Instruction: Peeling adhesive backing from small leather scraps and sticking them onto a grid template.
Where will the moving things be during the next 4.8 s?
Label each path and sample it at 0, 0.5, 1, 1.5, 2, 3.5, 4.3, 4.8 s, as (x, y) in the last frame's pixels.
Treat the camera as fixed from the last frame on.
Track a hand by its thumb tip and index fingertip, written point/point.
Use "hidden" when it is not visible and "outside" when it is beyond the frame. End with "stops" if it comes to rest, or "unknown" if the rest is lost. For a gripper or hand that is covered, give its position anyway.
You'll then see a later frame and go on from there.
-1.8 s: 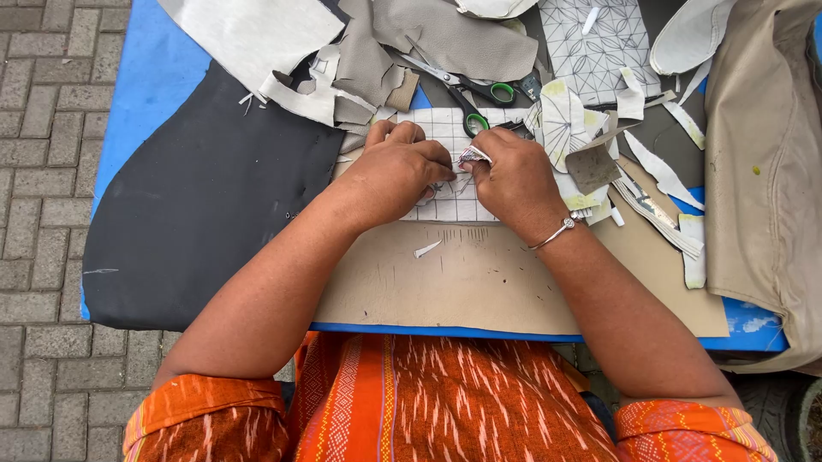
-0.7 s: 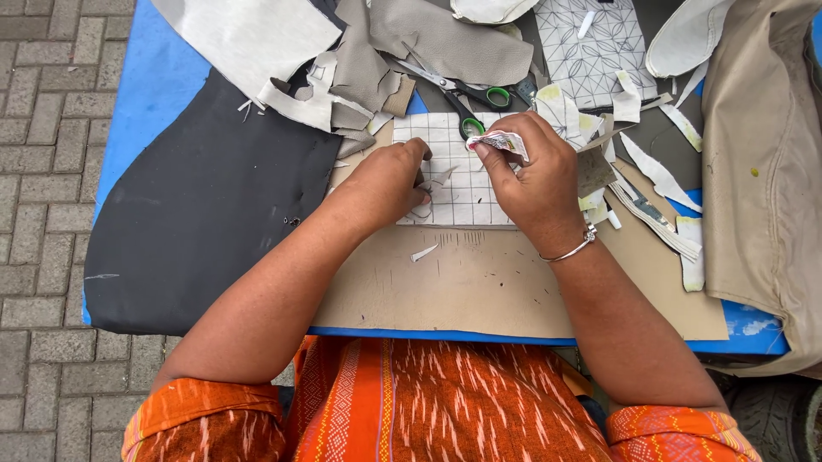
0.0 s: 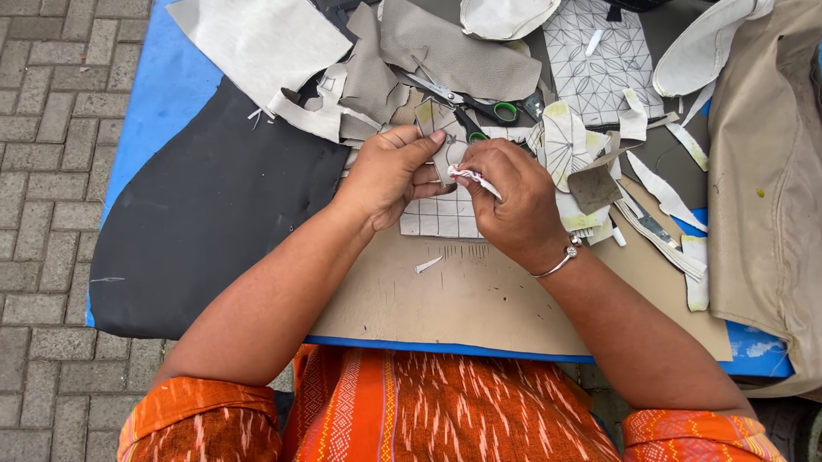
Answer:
small glue tube: (478, 180) (490, 174) (456, 213) (443, 231) (443, 231) (506, 180) (514, 150) (512, 155)
grey leather scrap with fruit drawing: (442, 139) (440, 137) (433, 126) (471, 156) (519, 190) (591, 163) stops
brown rectangular leather piece: (595, 185) (595, 185) (595, 185) (587, 173) (581, 163) (447, 138) (480, 179) (480, 182)
left hand: (437, 138)/(441, 142) (438, 131)/(439, 140) (426, 120)/(427, 125) (462, 152)/(462, 147) (494, 188)/(481, 172) (442, 134)/(447, 126) (464, 169)/(481, 155) (465, 174)/(483, 157)
right hand: (457, 167)/(462, 170) (480, 160)/(481, 160) (474, 199)/(455, 196) (546, 168)/(545, 142) (604, 151)/(597, 124) (478, 179)/(472, 167) (492, 135)/(497, 137) (490, 141)/(497, 145)

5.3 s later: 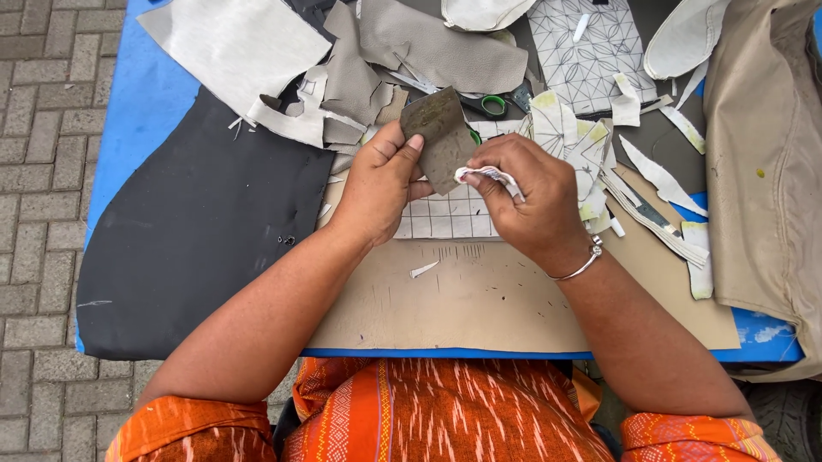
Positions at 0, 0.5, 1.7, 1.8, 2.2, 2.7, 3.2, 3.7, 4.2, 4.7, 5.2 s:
small glue tube: (493, 177) (488, 179) (469, 196) (493, 173) (671, 124) (671, 152) stops
brown rectangular leather piece: (439, 139) (440, 144) (437, 145) (433, 136) (438, 165) (432, 185) (426, 171) (438, 175) (431, 174) (423, 164) (429, 165)
left hand: (417, 141)/(432, 123) (420, 141)/(434, 124) (419, 138)/(431, 119) (408, 134)/(421, 117) (420, 150)/(435, 138) (414, 169)/(419, 128) (407, 158)/(410, 116) (408, 183)/(424, 171) (430, 249)/(434, 195) (438, 238)/(434, 188) (437, 235)/(433, 188)
right hand: (468, 165)/(475, 168) (465, 164)/(470, 170) (455, 182)/(456, 180) (478, 159)/(479, 160) (689, 140)/(681, 105) (487, 174)/(480, 184) (472, 223)/(454, 143) (457, 189)/(456, 139) (455, 184)/(452, 149) (449, 221)/(438, 170) (451, 230)/(442, 175)

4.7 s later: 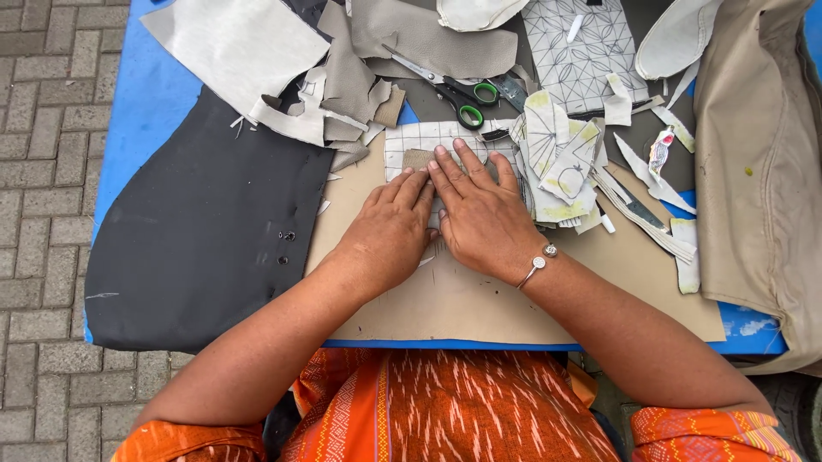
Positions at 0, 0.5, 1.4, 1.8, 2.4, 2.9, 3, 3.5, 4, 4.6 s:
grey leather scrap with fruit drawing: (572, 164) (572, 164) (577, 164) (599, 155) (480, 201) (453, 195) (447, 198) (456, 206) stops
brown rectangular leather piece: (419, 160) (425, 161) (427, 171) (403, 166) (397, 162) stops
left hand: (433, 233)/(431, 184) (433, 229)/(429, 184) (433, 225)/(423, 182) (420, 220)/(402, 169) (459, 285)/(445, 221) (450, 280)/(435, 213) (455, 287)/(444, 218) (459, 288)/(457, 224) (464, 286)/(457, 233) (443, 233)/(446, 222)
right hand: (445, 216)/(433, 167) (446, 225)/(438, 171) (556, 205)/(569, 153) (590, 175)/(578, 167) (483, 194)/(499, 145) (465, 212)/(467, 144) (462, 219)/(465, 150) (473, 228)/(465, 180) (474, 251)/(463, 220) (472, 238)/(466, 231)

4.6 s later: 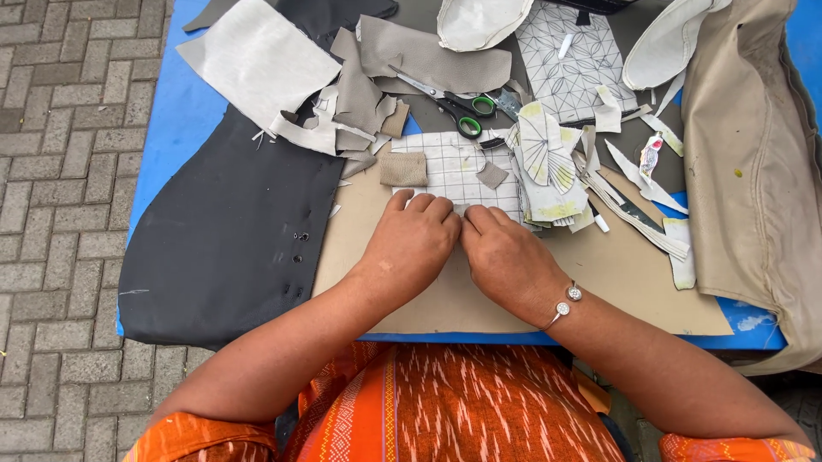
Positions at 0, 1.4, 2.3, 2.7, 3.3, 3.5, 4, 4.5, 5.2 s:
grey leather scrap with fruit drawing: (460, 210) (448, 188) (442, 202) (435, 199) (432, 201) (423, 190) (388, 156) (380, 152) (380, 152)
rounded grey leather scrap with fan lines: (559, 154) (559, 154) (559, 154) (559, 154) (559, 154) (559, 154) (545, 149) (431, 182) (440, 184)
left hand: (444, 234)/(447, 223) (443, 235)/(442, 198) (447, 220)/(421, 166) (427, 205)/(413, 167) (435, 216)/(418, 165) (419, 200)/(404, 167) (389, 173)/(384, 141) (424, 213)/(426, 193) (425, 218)/(431, 197)
right hand: (471, 238)/(466, 232) (449, 240)/(450, 197) (451, 202)/(450, 179) (442, 204)/(440, 177) (448, 197)/(443, 168) (444, 190)/(443, 165) (550, 165)/(539, 137) (451, 212)/(439, 205) (448, 195)/(444, 165)

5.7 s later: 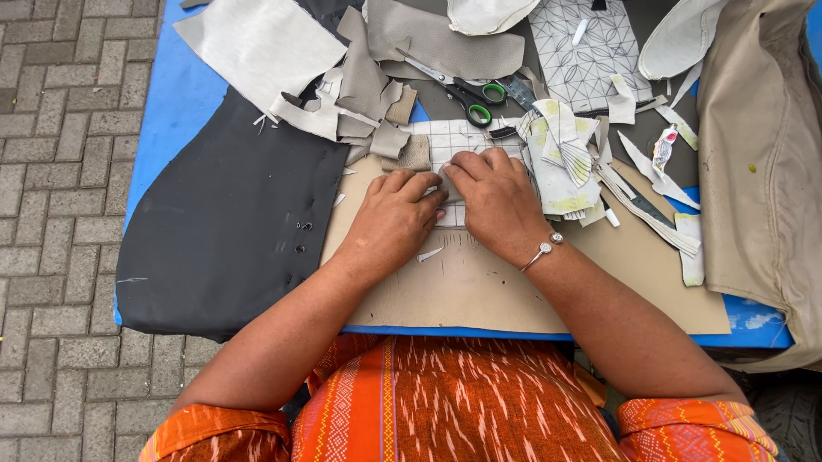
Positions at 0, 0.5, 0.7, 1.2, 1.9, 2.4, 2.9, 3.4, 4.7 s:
rounded grey leather scrap with fan lines: (448, 186) (448, 177) (447, 180) (412, 134) (421, 157) stops
tapered grey leather scrap with fan lines: (560, 132) (560, 132) (560, 132) (561, 128) (446, 185) (449, 175) (450, 182) (448, 186) (449, 178)
left hand: (439, 215)/(442, 197) (439, 211)/(442, 197) (441, 208)/(442, 196) (397, 155)/(406, 135) (414, 195)/(422, 189) (419, 202)/(424, 189) (427, 210)/(436, 188) (427, 210)/(438, 197) (429, 201)/(435, 195)
right hand: (462, 185)/(448, 172) (469, 188)/(455, 186) (471, 202)/(460, 210) (566, 163)/(565, 128) (488, 211)/(451, 175) (463, 199)/(446, 145) (464, 184)/(455, 128) (461, 178)/(448, 168) (459, 205)/(458, 197)

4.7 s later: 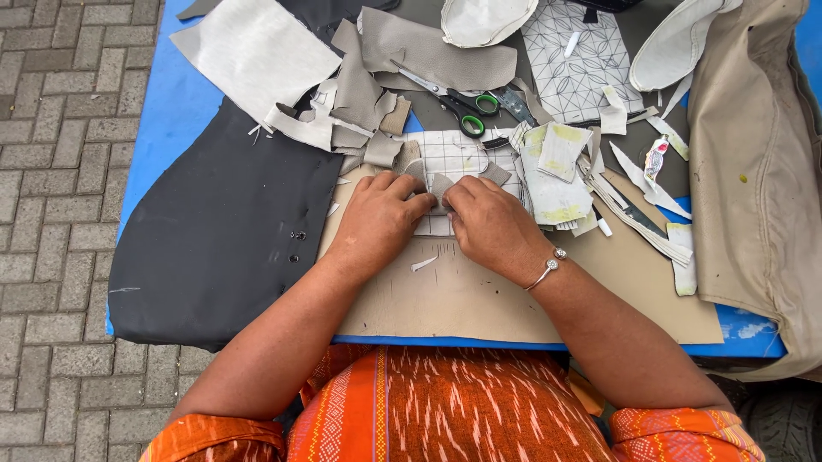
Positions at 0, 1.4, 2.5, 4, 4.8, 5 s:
tapered grey leather scrap with fan lines: (442, 189) (429, 166) (355, 159) stops
small rectangular grey leather scrap: (563, 150) (527, 138) (444, 189) (440, 183) hidden hidden
white rectangular glue-stained leather piece: (555, 189) (555, 189) (555, 189) (543, 165) (541, 172) (542, 179)
left hand: (422, 210)/(429, 204) (407, 184)/(413, 178) (427, 232)/(436, 208) (427, 194)/(430, 185) (430, 197)/(435, 179) (433, 197)/(436, 180)
right hand: (453, 214)/(452, 207) (556, 147)/(534, 122) (451, 189)/(444, 160) (535, 192)/(545, 157) (553, 176)/(545, 137) (551, 171)/(554, 150)

